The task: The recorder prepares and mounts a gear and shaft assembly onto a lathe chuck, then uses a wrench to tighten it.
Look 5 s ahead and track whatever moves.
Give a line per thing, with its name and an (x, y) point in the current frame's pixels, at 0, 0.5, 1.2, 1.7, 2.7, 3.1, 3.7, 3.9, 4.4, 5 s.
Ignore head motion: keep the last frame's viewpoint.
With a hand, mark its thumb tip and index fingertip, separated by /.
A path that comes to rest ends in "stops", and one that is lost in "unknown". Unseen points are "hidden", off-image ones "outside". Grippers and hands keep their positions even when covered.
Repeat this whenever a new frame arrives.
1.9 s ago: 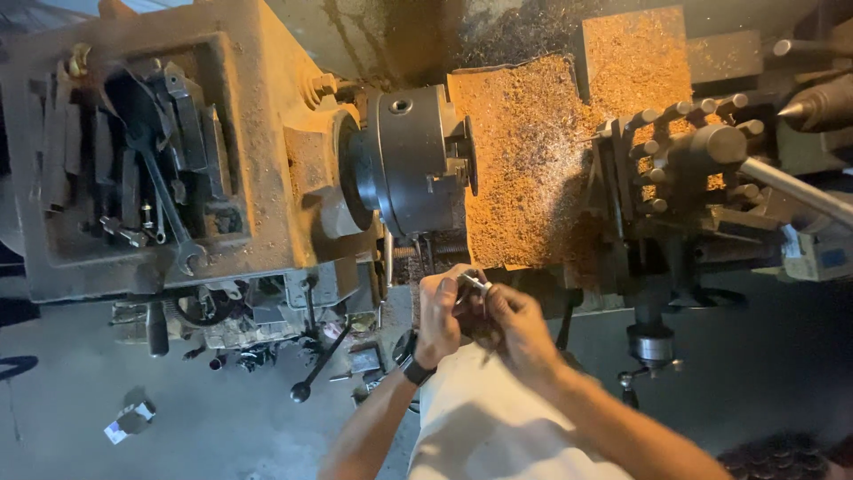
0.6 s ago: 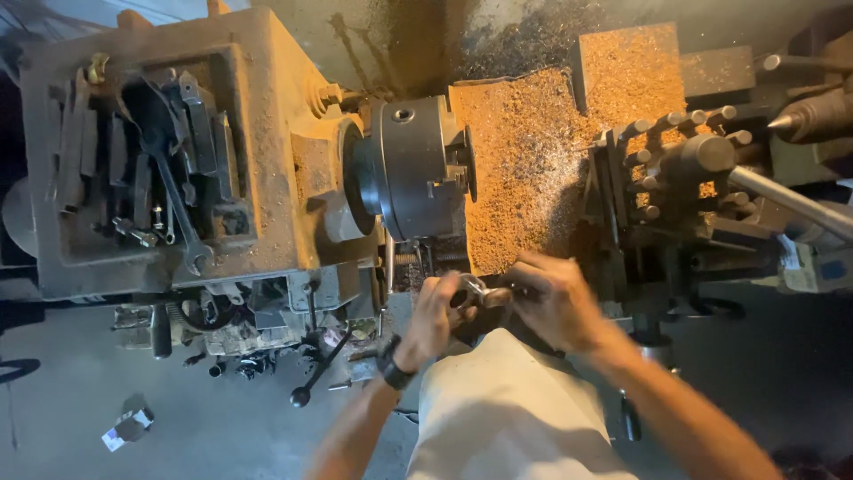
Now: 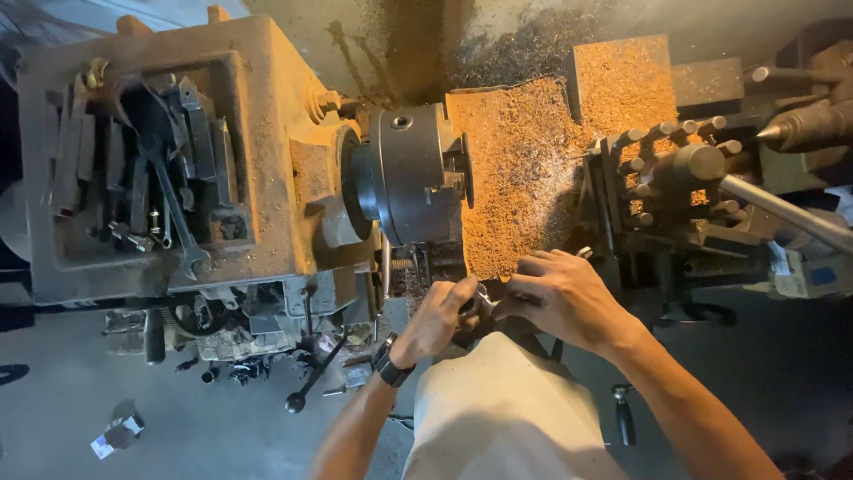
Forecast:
small metal gear with bolt: (473, 304) (469, 296) (466, 292) (474, 295) (468, 296) (467, 281) (474, 287) (474, 303) (489, 295) (470, 278)
small steel wrench: (540, 280) (531, 307) (531, 307) (493, 334) (537, 279) (495, 289) (509, 286) (495, 327) (557, 274) (515, 304)
left hand: (468, 278)/(468, 314) (453, 277)/(474, 307) (456, 269)/(474, 302) (455, 285)/(485, 294) (459, 261)/(484, 285) (450, 281)/(467, 272) (463, 294)/(464, 273) (481, 303)/(478, 275) (478, 277)/(485, 308) (452, 267)/(479, 280)
right hand: (506, 310)/(515, 296) (498, 322)/(516, 307) (500, 318)/(517, 304) (498, 300)/(482, 316) (506, 304)/(515, 286) (492, 284)/(493, 304) (498, 288)/(503, 285) (500, 307)/(491, 320) (519, 312)/(528, 292) (509, 304)/(510, 317)

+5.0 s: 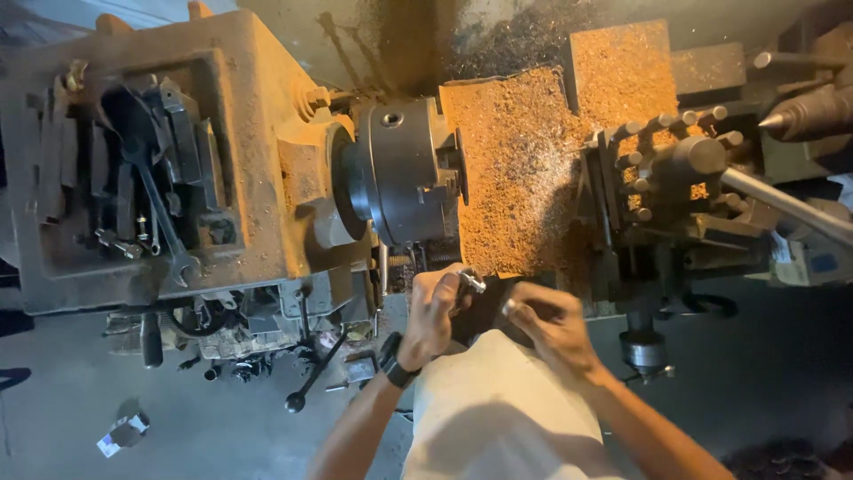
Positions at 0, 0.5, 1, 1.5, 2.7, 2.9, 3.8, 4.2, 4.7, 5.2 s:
small metal gear with bolt: (468, 284) (478, 291) (476, 291) (477, 293) (465, 277) (463, 281) (462, 277) (473, 297) (449, 276) (462, 280)
small steel wrench: (514, 309) (481, 331) (534, 274) (538, 279) (489, 301) (544, 280) (486, 294) (537, 266) (537, 275) (498, 277)
left hand: (449, 275)/(477, 285) (463, 287)/(477, 288) (477, 279)/(473, 290) (464, 275)/(468, 304) (442, 271)/(473, 275) (445, 264)/(473, 277) (437, 300)/(439, 277) (466, 275)/(477, 304) (421, 266)/(432, 286) (437, 286)/(478, 275)
right hand: (508, 310)/(509, 322) (494, 307)/(498, 308) (500, 308)/(508, 296) (503, 307)/(508, 289) (497, 310)/(497, 322) (503, 299)/(513, 291) (491, 304)/(490, 305) (501, 306)/(507, 287) (500, 295)/(504, 280) (474, 296)/(480, 292)

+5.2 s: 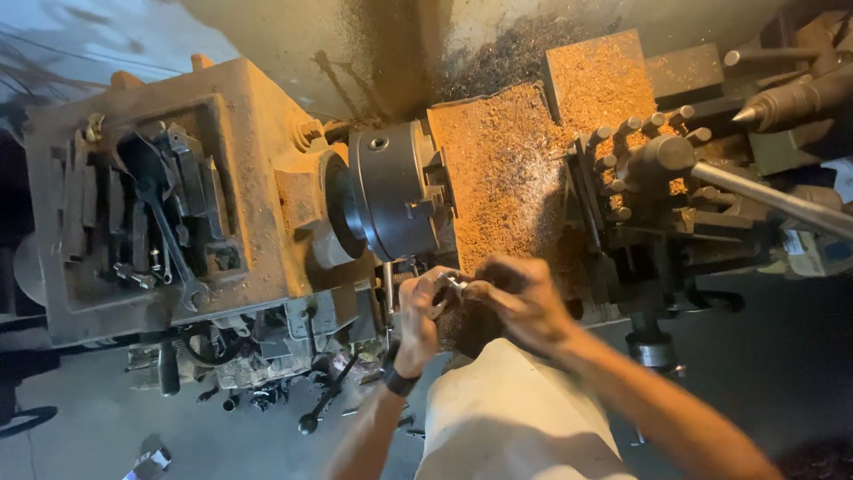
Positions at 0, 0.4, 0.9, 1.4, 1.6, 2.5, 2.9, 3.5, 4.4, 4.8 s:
small metal gear with bolt: (448, 287) (445, 288) (450, 293) (451, 301) (455, 312) (472, 292) (460, 200) (446, 195) (457, 184) (460, 183)
small steel wrench: (485, 283) (510, 284) (475, 329) (484, 299) (478, 326) (513, 259) (499, 187) (482, 175) stops
left hand: (422, 294)/(465, 282) (426, 272)/(464, 291) (431, 295)/(462, 275) (437, 299)/(469, 284) (451, 325)/(460, 283) (431, 277)/(471, 269) (450, 294)/(454, 283) (436, 308)/(450, 311) stops
right hand: (463, 302)/(469, 299) (479, 301)/(497, 289) (477, 298)/(481, 313) (469, 314)/(480, 306) (483, 317)/(480, 326) (492, 273)/(486, 264) (478, 186)/(473, 182) (459, 178)/(456, 173) (463, 176)/(464, 171) (465, 175)/(468, 171)

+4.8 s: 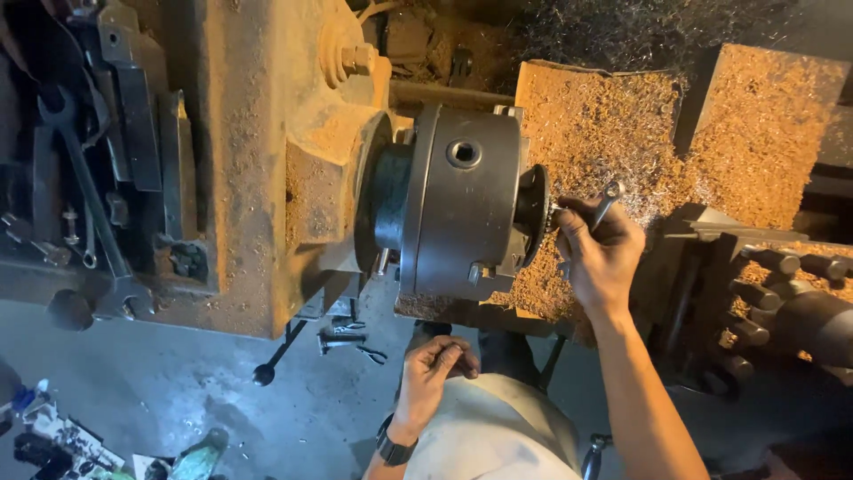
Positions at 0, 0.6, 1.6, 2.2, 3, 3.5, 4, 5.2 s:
small metal gear with bolt: (550, 217) (543, 213) (533, 214) (543, 212) (533, 213) (526, 206) (518, 204) (549, 208)
small steel wrench: (597, 220) (592, 214) (585, 222) (588, 222) (576, 232) (576, 206) (563, 192) (626, 200)
left hand: (455, 349)/(466, 349) (474, 346)/(482, 343) (435, 197)/(447, 188) (442, 203)/(446, 193) (436, 322)/(450, 313) (569, 243)/(535, 239) (564, 239)/(529, 255) (552, 252)/(553, 241)
right hand: (565, 214)/(570, 207) (562, 214)/(563, 195) (561, 217)/(557, 212) (561, 218)/(568, 201) (580, 238)/(573, 229) (555, 204)/(554, 197) (546, 195)/(545, 191) (630, 165)/(647, 157)

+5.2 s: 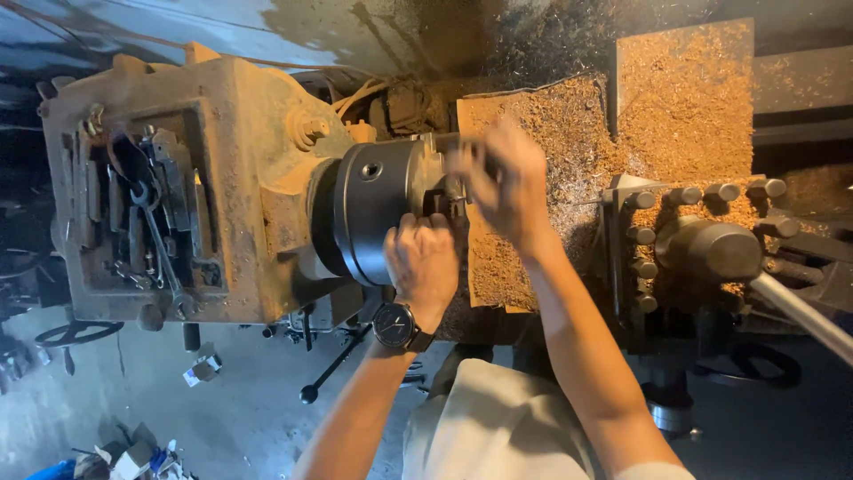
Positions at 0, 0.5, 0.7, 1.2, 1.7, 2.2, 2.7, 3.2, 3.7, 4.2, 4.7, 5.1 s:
small metal gear with bolt: (453, 204) (456, 206) (456, 206) (453, 207) (454, 203) (452, 202) (452, 199) (458, 208) (465, 208) (470, 208) (484, 200) (454, 219)
small steel wrench: (465, 180) (477, 216) (478, 247) (470, 171) (489, 250) (495, 249) (509, 244) (472, 190) (490, 207) (481, 229) (494, 224) (480, 228)
left hand: (442, 233)/(443, 224) (463, 224)/(443, 239) (463, 226)/(441, 243) (461, 224)/(440, 241) (458, 230)/(442, 247) (455, 221)/(443, 242) (461, 227)/(439, 231) (469, 226)/(446, 243) (476, 221)/(457, 219) (482, 223)/(467, 211) (478, 224)/(460, 212) (435, 263)/(434, 253)
right hand: (459, 155)/(466, 147) (490, 197)/(476, 201) (481, 280)/(495, 248) (466, 99)/(463, 82) (482, 291)/(502, 259) (496, 276)/(500, 253) (498, 249)/(498, 239) (467, 210)/(468, 206) (473, 222)/(471, 204) (464, 240)/(468, 213) (474, 234)/(474, 208) (461, 242)/(461, 211)

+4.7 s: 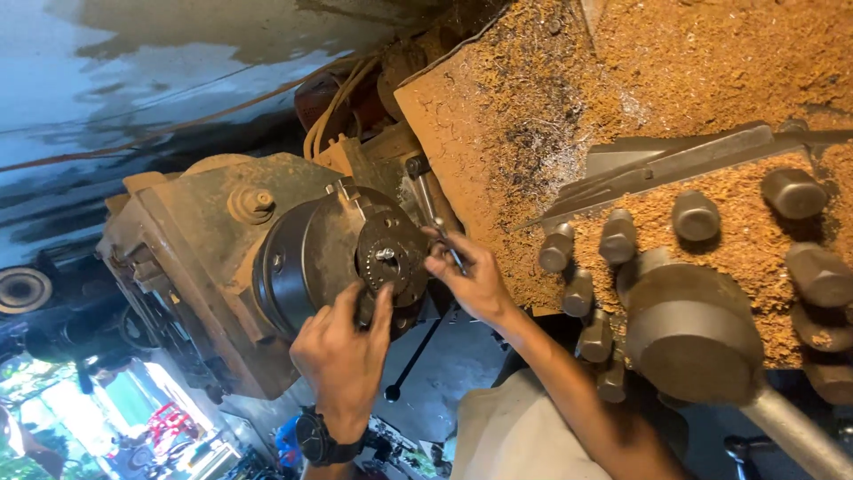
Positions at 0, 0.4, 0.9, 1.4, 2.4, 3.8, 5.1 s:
small metal gear with bolt: (382, 264) (387, 269) (385, 260) (385, 260) (384, 254) (399, 253) (397, 252)
small steel wrench: (449, 248) (428, 263) (436, 252) (459, 253) (410, 217) (441, 252) (352, 316)
left hand: (386, 293)/(359, 287) (343, 355)/(334, 349) (295, 375)/(311, 352) (383, 395)/(391, 380) (398, 352)/(387, 321) (403, 339)/(389, 300) (422, 344)/(413, 304)
right hand: (423, 273)/(423, 235) (408, 288)/(402, 249) (411, 284)/(411, 237) (440, 261)/(441, 239) (395, 237)/(406, 230) (442, 258)/(418, 234) (375, 349)/(351, 331)

